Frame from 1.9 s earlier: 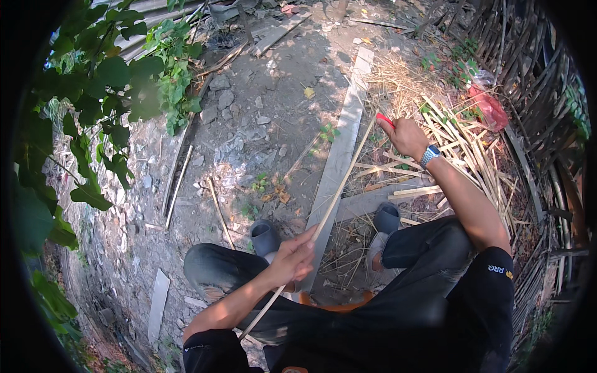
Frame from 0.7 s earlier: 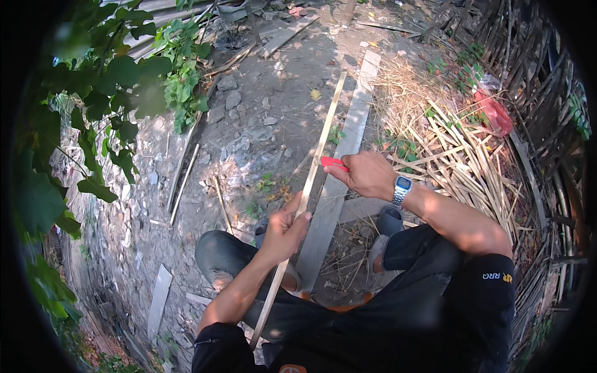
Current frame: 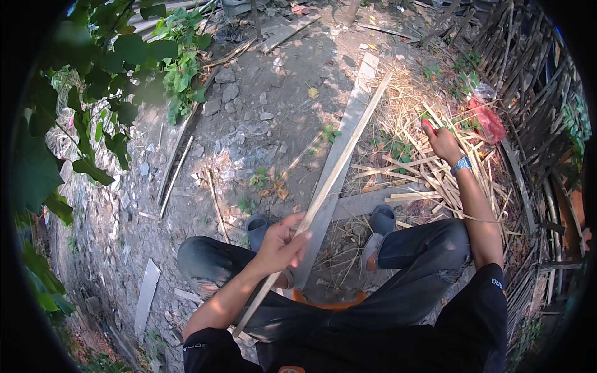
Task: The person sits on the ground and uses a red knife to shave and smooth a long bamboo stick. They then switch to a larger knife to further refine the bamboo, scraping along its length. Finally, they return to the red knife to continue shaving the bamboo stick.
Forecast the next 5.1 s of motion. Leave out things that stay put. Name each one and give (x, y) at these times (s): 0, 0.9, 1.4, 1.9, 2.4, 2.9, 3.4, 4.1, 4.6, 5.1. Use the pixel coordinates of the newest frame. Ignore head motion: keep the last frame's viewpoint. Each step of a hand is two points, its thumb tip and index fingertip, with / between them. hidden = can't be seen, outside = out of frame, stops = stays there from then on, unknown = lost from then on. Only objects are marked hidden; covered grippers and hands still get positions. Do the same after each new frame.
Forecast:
long bamboo stick: (318, 201) (303, 190) (295, 195) (298, 200) (294, 198) (301, 203) (306, 197) (295, 190) (294, 201) (298, 195)
red utility knife: (429, 127) (319, 192) (314, 185) (404, 97) (314, 186) (343, 134) (423, 107) (313, 193) (322, 165) (384, 108)
left hand: (308, 235)/(309, 214) (311, 201)/(317, 196) (304, 212)/(312, 202) (299, 222)/(306, 204) (300, 208)/(303, 189) (306, 221)/(309, 196) (299, 227)/(308, 208) (298, 203)/(297, 181) (301, 216)/(299, 192) (295, 218)/(298, 194)
right hand: (421, 125)/(432, 145) (315, 202)/(340, 202) (317, 180)/(342, 178) (397, 103)/(409, 124) (310, 193)/(338, 193) (340, 136)/(360, 141) (415, 105)/(426, 124) (311, 201)/(338, 202) (328, 160)/(350, 166) (379, 113)/(395, 133)

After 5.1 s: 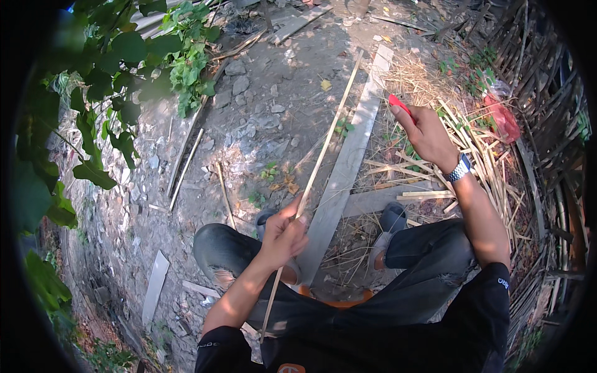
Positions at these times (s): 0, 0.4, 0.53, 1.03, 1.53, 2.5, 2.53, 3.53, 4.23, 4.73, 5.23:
long bamboo stick: (307, 194) (302, 196) (300, 199) (306, 200) (302, 192) (311, 191) (312, 190) (307, 192) (332, 204) (337, 188) (337, 189)
red utility knife: (399, 105) (320, 194) (324, 178) (438, 102) (320, 193) (353, 148) (344, 162) (375, 132) (421, 103) (406, 92) (375, 118)
left hand: (302, 219)/(307, 192) (305, 209)/(309, 186) (303, 213)/(307, 191) (304, 227)/(306, 201) (312, 205)/(304, 180) (312, 212)/(317, 185) (313, 210)/(318, 184) (300, 219)/(311, 195) (310, 239)/(319, 212) (324, 229)/(336, 203) (326, 222)/(335, 198)
right hand: (394, 111)/(410, 132) (317, 202)/(342, 200) (324, 182)/(348, 180) (432, 105)/(440, 127) (317, 202)/(345, 203) (349, 154)/(373, 165) (340, 168)/(366, 176) (369, 138)/(390, 154) (415, 102)/(427, 125) (387, 98)/(385, 111) (351, 141)/(373, 146)

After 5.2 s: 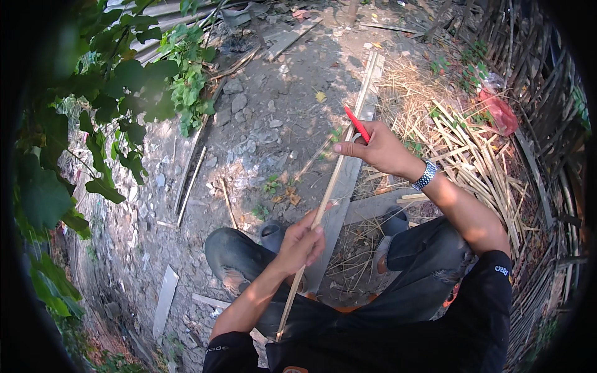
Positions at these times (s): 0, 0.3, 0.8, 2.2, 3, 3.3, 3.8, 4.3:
long bamboo stick: (327, 196) (324, 193) (303, 196) (305, 207) (301, 216) (309, 228) (306, 203) (288, 201)
red utility knife: (357, 125) (348, 133) (325, 186) (381, 137) (320, 207) (365, 124) (372, 122) (321, 202)
left hand: (319, 227)/(327, 204) (316, 222)/(324, 200) (306, 212)/(305, 188) (304, 221)/(312, 199) (308, 217)/(303, 196) (309, 234)/(306, 214) (303, 225)/(310, 210) (302, 207)/(305, 210)
right hand: (336, 149)/(358, 152) (330, 161)/(348, 162) (321, 195)/(341, 192) (379, 142)/(394, 140) (317, 215)/(341, 212) (359, 129)/(378, 148) (365, 128)/(380, 135) (322, 213)/(339, 194)

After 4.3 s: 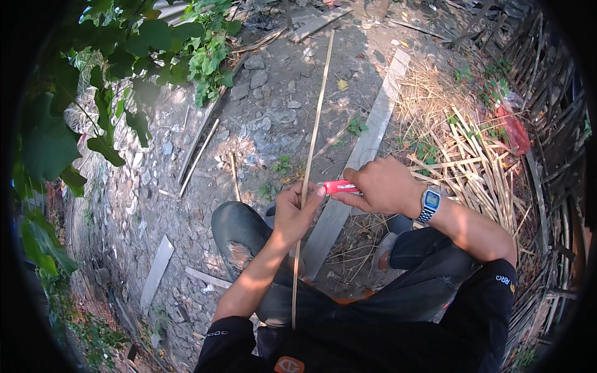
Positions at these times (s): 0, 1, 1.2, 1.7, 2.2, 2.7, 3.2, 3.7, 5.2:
long bamboo stick: (306, 182) (316, 186) (315, 191) (333, 197) (328, 188) (312, 192) (334, 206) (332, 189) (348, 204)
red utility knife: (340, 187) (336, 183) (346, 157) (444, 100) (348, 150) (332, 180) (423, 96) (413, 102) (446, 90)
left hand: (320, 190)/(321, 193) (312, 190)/(327, 183) (315, 190)/(330, 184) (326, 214)/(340, 202) (323, 192)/(338, 184) (306, 182)/(324, 183) (322, 211)/(337, 204) (317, 200)/(339, 194) (328, 218)/(343, 202)
right hand: (341, 198)/(359, 182) (333, 192)/(353, 189) (345, 164)/(367, 167) (435, 102)/(431, 119) (332, 170)/(350, 176) (328, 189)/(349, 192) (419, 95)/(428, 120) (401, 105)/(409, 119) (431, 88)/(421, 100)

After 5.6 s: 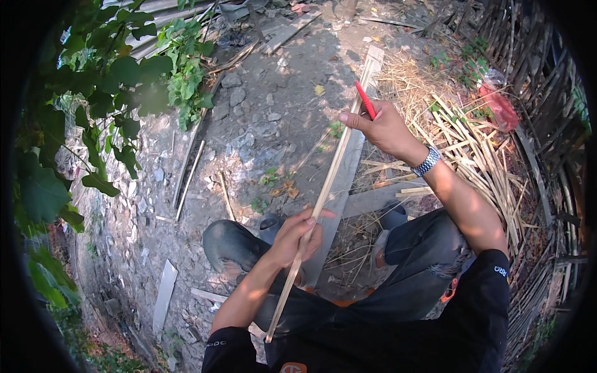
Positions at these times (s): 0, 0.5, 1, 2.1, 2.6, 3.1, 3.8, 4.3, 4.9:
long bamboo stick: (323, 198) (300, 209) (295, 220) (287, 228) (304, 219) (308, 204) (292, 208) (309, 216) (293, 200)
red utility knife: (366, 101) (317, 187) (332, 160) (315, 191) (366, 104) (357, 118) (323, 161) (419, 102) (313, 194)
left hand: (312, 217)/(332, 212) (303, 203)/(319, 200) (303, 208)/(315, 211) (298, 224)/(310, 215) (308, 229)/(324, 218) (306, 216)/(316, 203) (297, 207)/(306, 198) (305, 229)/(317, 216) (290, 208)/(300, 195)
right hand: (342, 120)/(360, 131) (315, 196)/(337, 190) (330, 162)/(353, 163) (317, 189)/(342, 190) (351, 116)/(360, 135) (346, 126)/(367, 143) (323, 161)/(349, 163) (415, 93)/(426, 119) (310, 197)/(340, 196)

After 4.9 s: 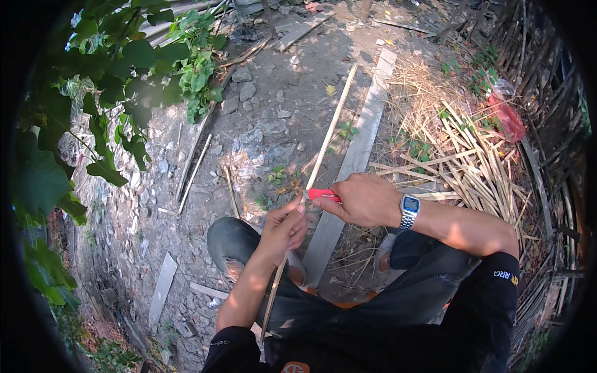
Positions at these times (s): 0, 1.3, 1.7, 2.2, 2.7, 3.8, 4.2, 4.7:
long bamboo stick: (303, 200) (307, 201) (313, 212) (313, 196) (306, 195) (301, 209) (318, 210) (328, 200)
red utility knife: (324, 195) (351, 145) (396, 97) (407, 90) (329, 196) (334, 175) (424, 86) (363, 122)
left hand: (300, 208)/(310, 195) (297, 219)/(311, 205) (302, 230)/(318, 220) (298, 217)/(319, 206) (305, 215)/(305, 192) (306, 225)/(304, 203) (312, 227)/(323, 210) (317, 215)/(338, 214)
right hand: (322, 198)/(351, 198) (347, 148)/(374, 161) (395, 100)/(412, 126) (405, 97)/(420, 124) (323, 205)/(353, 202) (335, 173)/(361, 173) (422, 89)/(426, 115) (345, 140)/(354, 146)

